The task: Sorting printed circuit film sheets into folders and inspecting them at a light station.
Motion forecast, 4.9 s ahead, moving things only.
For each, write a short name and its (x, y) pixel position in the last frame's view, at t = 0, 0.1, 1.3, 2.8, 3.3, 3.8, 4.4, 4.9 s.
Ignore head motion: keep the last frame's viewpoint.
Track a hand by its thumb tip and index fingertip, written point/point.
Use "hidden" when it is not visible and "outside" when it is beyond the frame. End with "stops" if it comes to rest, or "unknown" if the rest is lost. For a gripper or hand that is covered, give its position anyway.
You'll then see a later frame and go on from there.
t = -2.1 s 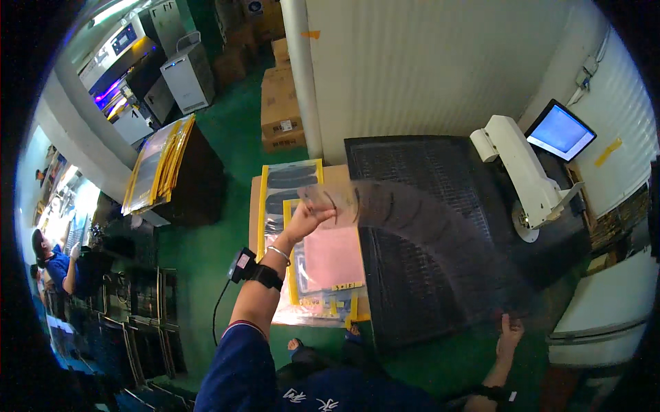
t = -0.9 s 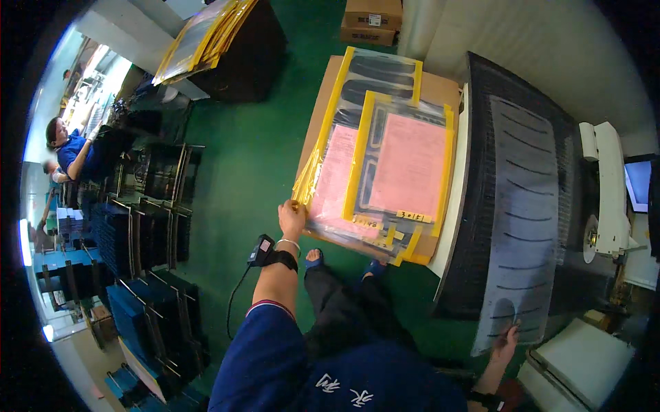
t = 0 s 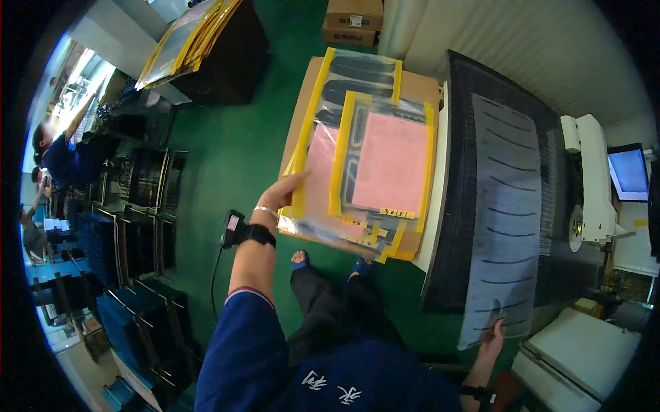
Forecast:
long clear film sheet with curved black lines: (508, 214) (508, 215) (514, 230) (291, 10) (287, 19) outside outside (260, 5)
yellow-edged clear plastic folder: (328, 139) (329, 138) (216, 159) (131, 113) (140, 71) (171, 34) (201, 29) (192, 36)
pink paper form: (321, 175) (321, 174) (222, 194) (157, 135) (149, 98) (175, 55) (202, 47) (194, 52)
left hand: (306, 178)/(310, 181) (309, 178)/(307, 175) (173, 225)/(175, 215) (121, 183)/(124, 172) (117, 130)/(119, 123) (154, 61)/(156, 59) (174, 88)/(174, 70) (170, 84)/(173, 81)
right hand: (502, 321)/(501, 316) (501, 320)/(498, 317) (506, 328)/(504, 321) (355, 199)/(366, 185) (312, 104)/(312, 103) (319, 80)/(318, 80) (254, 28)/(260, 29) (288, 30)/(294, 32)

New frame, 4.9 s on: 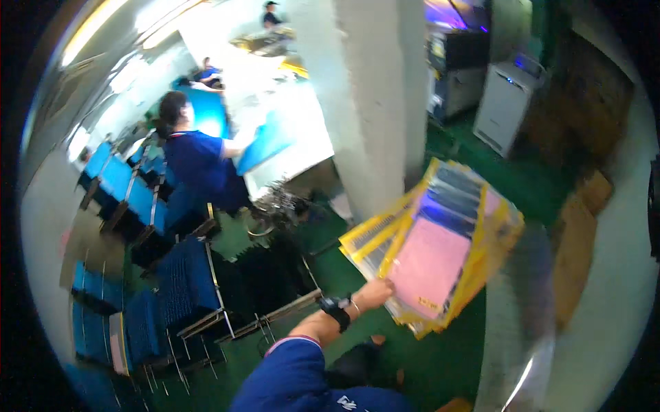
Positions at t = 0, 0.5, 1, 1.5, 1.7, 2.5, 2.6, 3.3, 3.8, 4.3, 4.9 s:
long clear film sheet with curved black lines: (519, 319) (490, 402) (430, 406) (432, 401) outside (424, 248) (421, 256) (426, 261) (440, 286) (426, 297) (399, 300)
pink paper form: (428, 265) (445, 268) (450, 270) (442, 268) stops
left hand: (384, 294)/(388, 292) (433, 290)/(429, 287) (442, 283)/(438, 281) (414, 288)/(414, 287) (420, 309)/(420, 289) (337, 238)/(337, 236) (340, 239)/(339, 238) (356, 226)/(353, 221) (397, 306)/(390, 300) (376, 337)/(379, 334) (348, 336)/(352, 324)
right hand: outside outside outside outside outside (506, 319)/(512, 316) (499, 311)/(505, 310) (514, 334)/(520, 332) (445, 363)/(446, 361) (434, 373)/(431, 366) (418, 327)/(417, 320)

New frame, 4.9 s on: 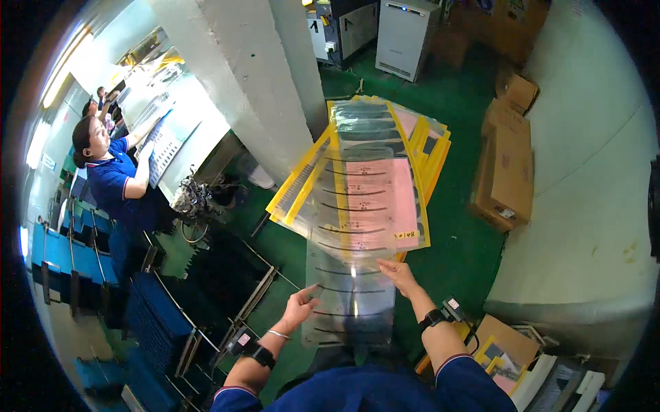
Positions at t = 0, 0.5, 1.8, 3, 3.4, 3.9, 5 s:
long clear film sheet with curved black lines: (353, 247) (374, 232) (452, 300) (391, 239) (366, 250) (370, 215) (390, 184)
left hand: (318, 302)/(317, 288) (376, 311)/(368, 282) (376, 237)/(378, 232) (369, 243)/(377, 236) (347, 243)/(355, 235) (343, 256)/(351, 249) (373, 245)/(373, 240)
right hand: (383, 268)/(380, 261) (360, 265)/(365, 268) (445, 379)/(446, 378) (379, 287)/(388, 283) (399, 310)/(415, 312) (385, 302)/(386, 297) (390, 254)/(392, 246)

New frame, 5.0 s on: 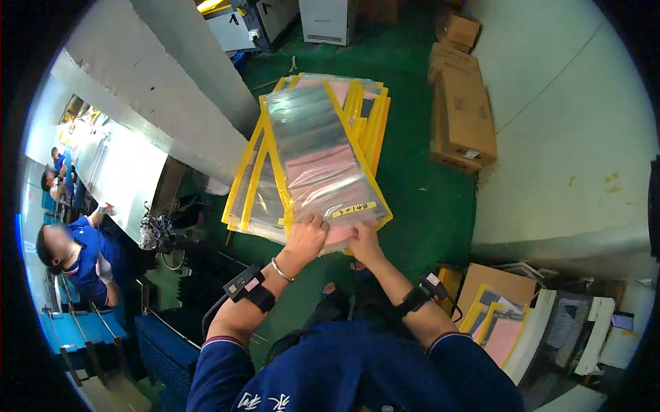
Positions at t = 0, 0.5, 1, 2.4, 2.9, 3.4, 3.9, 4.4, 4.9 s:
long clear film sheet with curved black lines: (323, 165) (305, 167) (302, 162) (315, 171) (310, 162) (302, 172) (285, 165) (283, 164) (282, 176)
yellow-edged clear plastic folder: (320, 157) (308, 161) (307, 158) (315, 164) (310, 162) (304, 173) (292, 167) (288, 164) (300, 162)
pink paper form: (330, 191) (320, 189) (319, 187) (379, 281) (332, 210) (312, 202) (285, 205) (276, 195) (282, 197)
left hand: (323, 232)/(321, 227) (350, 240)/(347, 235) (351, 242)/(348, 237) (324, 241)/(321, 240) (326, 248)/(325, 245) (302, 266)/(302, 259) (296, 248)/(290, 250) (301, 254)/(300, 258) (352, 315)/(348, 312)
right hand: (343, 235)/(343, 226) (351, 226)/(361, 218) (364, 216)/(352, 211) (419, 300)/(416, 297) (346, 269)/(342, 269) (349, 218)/(345, 219) (318, 230)/(318, 226) (343, 248)/(340, 247) (349, 274)/(345, 269)

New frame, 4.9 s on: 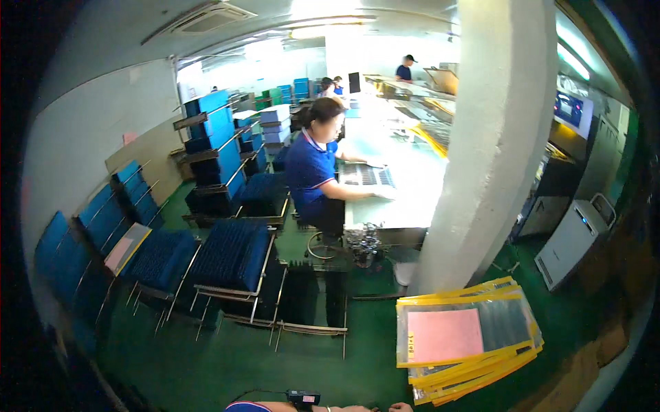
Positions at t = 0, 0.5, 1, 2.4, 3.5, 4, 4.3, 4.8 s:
right hand: (388, 408)/(390, 404) (327, 410)/(328, 405) (236, 382)/(236, 379) outside unknown

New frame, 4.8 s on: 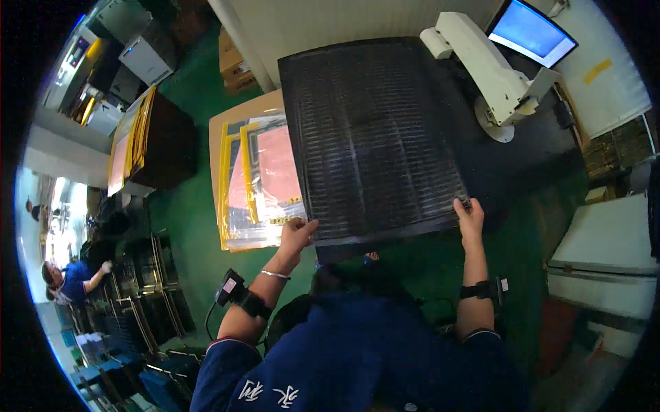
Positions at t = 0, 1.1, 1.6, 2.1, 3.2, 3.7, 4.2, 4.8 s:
large dark circuit film sheet: (371, 144) (377, 136) (433, 83) (428, 94) (412, 116) (368, 146) (364, 141) (382, 145)
left hand: (317, 221)/(312, 227) (348, 180)/(353, 162) (364, 256)/(366, 223) (349, 257)/(347, 235) (336, 235)/(341, 223) (326, 265)/(318, 226) (337, 265)/(337, 240) (363, 244)/(361, 233)
right hand: (450, 202)/(457, 202) (443, 186)/(432, 172) (497, 166)/(480, 153) (490, 163)/(475, 150) (466, 186)/(455, 173) (390, 226)/(381, 227) (398, 225)/(389, 233) (470, 258)/(466, 257)

